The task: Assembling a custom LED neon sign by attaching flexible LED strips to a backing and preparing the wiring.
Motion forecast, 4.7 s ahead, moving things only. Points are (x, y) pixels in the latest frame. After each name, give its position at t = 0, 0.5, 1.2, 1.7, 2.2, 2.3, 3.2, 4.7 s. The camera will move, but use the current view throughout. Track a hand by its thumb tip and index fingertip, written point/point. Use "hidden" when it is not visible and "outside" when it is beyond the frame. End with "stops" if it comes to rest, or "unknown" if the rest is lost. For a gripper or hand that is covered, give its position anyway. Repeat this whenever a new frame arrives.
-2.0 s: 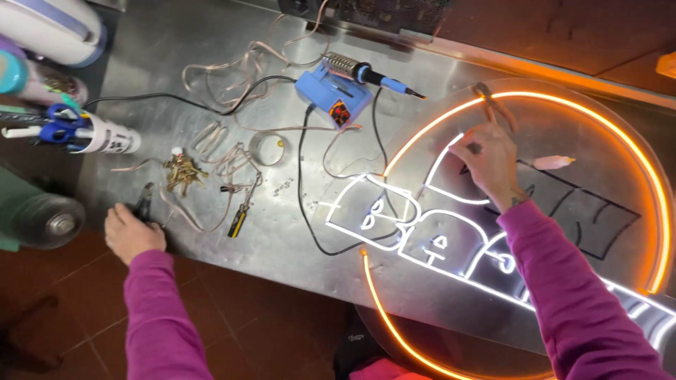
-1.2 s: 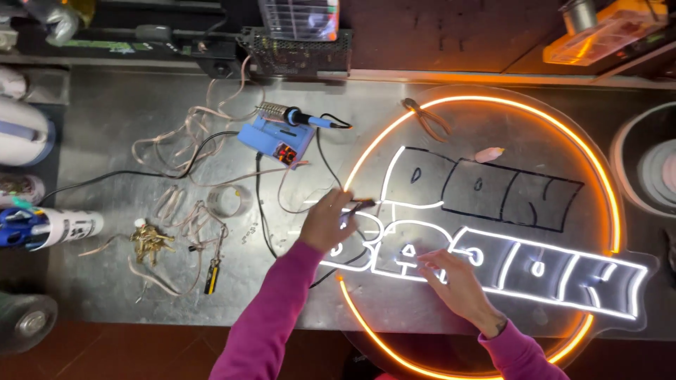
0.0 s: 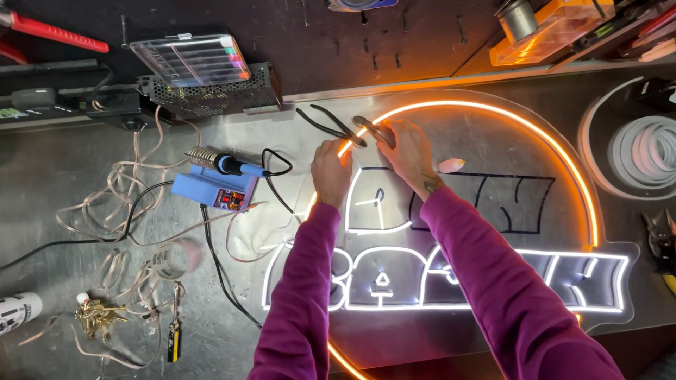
left hand: (350, 156)/(344, 146) (345, 157)/(346, 149) (334, 167)/(337, 160) (321, 191)/(324, 180) (312, 211)/(313, 199) (312, 213)/(313, 200) (292, 275)/(288, 259) (329, 236)/(318, 217)
right hand: (377, 147)/(386, 128) (385, 143)/(396, 126) (378, 140)/(364, 134) (385, 144)/(372, 136) (382, 150)/(367, 139) (381, 151)/(366, 141) (422, 289)/(417, 274) (521, 362)/(517, 348)

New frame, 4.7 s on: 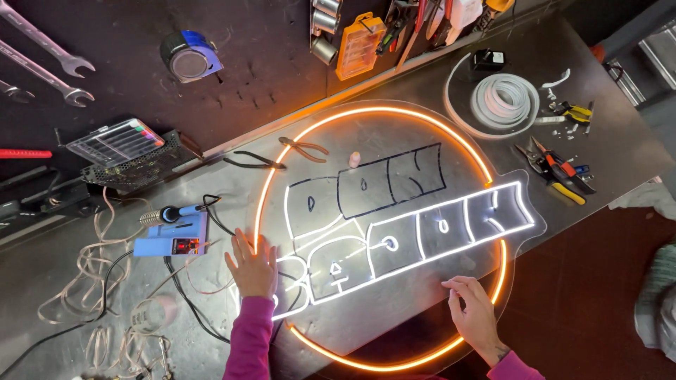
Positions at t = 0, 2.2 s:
left hand: (273, 249)/(260, 237) outside
right hand: (452, 295)/(445, 284) (455, 341)/(451, 330)

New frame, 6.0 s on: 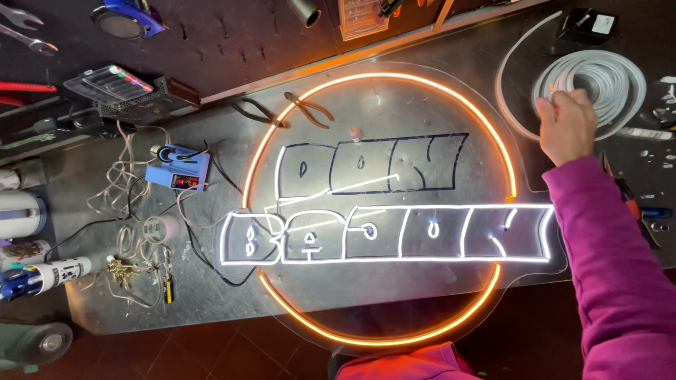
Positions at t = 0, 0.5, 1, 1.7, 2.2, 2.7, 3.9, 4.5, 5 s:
coil of white LED neon strip: (591, 91) (579, 101) (551, 117) (486, 173) (472, 193) (470, 194) (510, 163) (502, 163) (492, 167)
small metal blade: hidden hidden (516, 203) (402, 304) (384, 276) (380, 252) hidden hidden hidden
right hand: (544, 99)/(546, 109) (517, 107)/(524, 106) (503, 200)/(507, 194) (402, 306)/(400, 299) (369, 281)/(377, 274) (360, 251)/(361, 253) (409, 293)/(410, 290) (426, 287)/(428, 287) (427, 287)/(429, 287)

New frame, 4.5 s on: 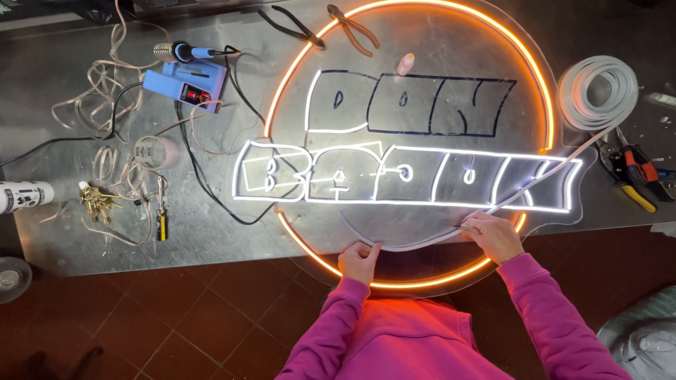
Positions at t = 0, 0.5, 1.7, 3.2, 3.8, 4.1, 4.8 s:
coil of white LED neon strip: (598, 94) (598, 93) (608, 116) (589, 73) (547, 45) (537, 41) (515, 15)
small metal blade: hidden hidden hidden hidden (370, 88) (375, 83) (368, 72)
left hand: (378, 248)/(373, 254) (368, 245)/(358, 246) (321, 215)/(317, 219) (168, 248)/(164, 246) (315, 74)/(321, 77) (329, 65)/(330, 71) (297, 74)/(302, 69)
right hand: (463, 231)/(463, 232) (465, 230)/(464, 231) (423, 216)/(425, 217) (605, 65)/(607, 70) (359, 99)/(366, 79) (366, 86)/(371, 73) (359, 67)/(362, 70)

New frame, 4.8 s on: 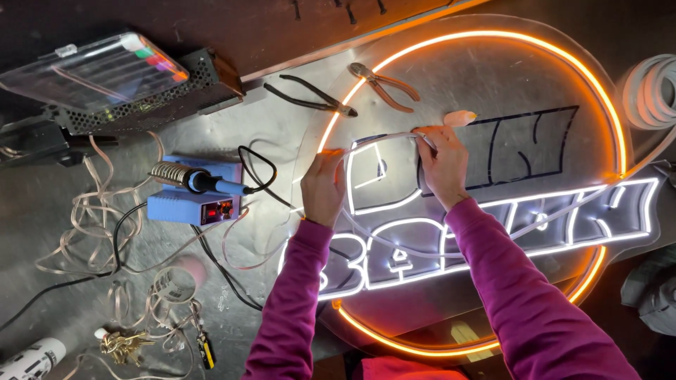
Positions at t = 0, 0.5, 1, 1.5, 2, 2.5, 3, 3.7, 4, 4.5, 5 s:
coil of white LED neon strip: (651, 94) (639, 100) (643, 102) (658, 108) (649, 105) (636, 103) (624, 100) (625, 101) (625, 100) (396, 141) (399, 146)
small metal blade: (427, 141) (426, 143) (453, 158) (476, 167) (439, 150) (435, 143) (434, 146) (434, 147) (436, 147) (436, 153) (442, 161)
left hand: (342, 159)/(346, 151) (339, 151)/(346, 143) (359, 139)/(366, 137) (389, 137)/(391, 142) (386, 142)/(393, 143) (383, 142)/(391, 142) (349, 164)/(347, 162) (352, 153)/(356, 141) (352, 154)/(355, 143) (354, 150)/(358, 145) (352, 150)/(357, 149)
right hand: (415, 138)/(418, 138) (417, 139)/(415, 135) (439, 153)/(441, 151) (460, 162)/(464, 163) (427, 150)/(430, 144) (428, 144)/(427, 139) (428, 144)/(429, 140) (429, 143)/(429, 138) (429, 143)/(429, 136) (429, 149)/(429, 143) (437, 162)/(437, 155)

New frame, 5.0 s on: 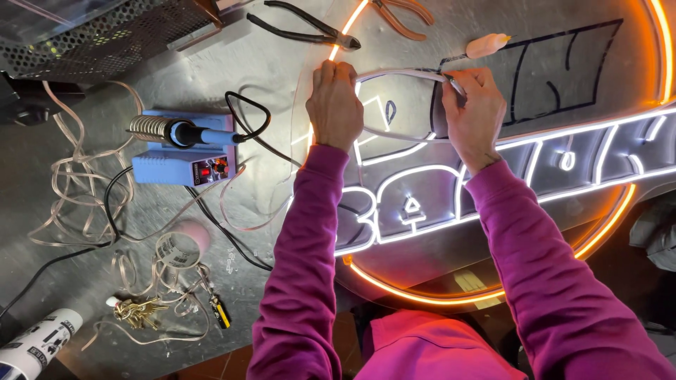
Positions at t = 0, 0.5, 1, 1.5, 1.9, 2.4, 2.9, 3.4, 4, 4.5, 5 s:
coil of white LED neon strip: (401, 72) (436, 109) outside outside outside outside outside outside outside outside outside
small metal blade: (454, 84) (504, 111) (541, 216) (494, 263) hidden hidden hidden hidden hidden hidden hidden
left hand: (347, 82)/(352, 81) (374, 123)/(382, 122) (448, 256)/(448, 249) (455, 281)/(455, 281) (449, 268)/(448, 268) (449, 263)/(449, 261) (452, 267)/(449, 265) (451, 263)/(450, 263) (451, 262)/(449, 262) (451, 266)/(450, 267) (447, 274)/(446, 276)
right hand: (448, 87)/(448, 78) (489, 115)/(489, 105) (531, 221)/(530, 208) (507, 275)/(490, 255) (482, 288)/(467, 279) (479, 281)/(461, 273) (477, 283)/(460, 274) (478, 275)/(458, 266) (474, 270)/(456, 262) (473, 274)/(456, 267) (469, 283)/(457, 276)

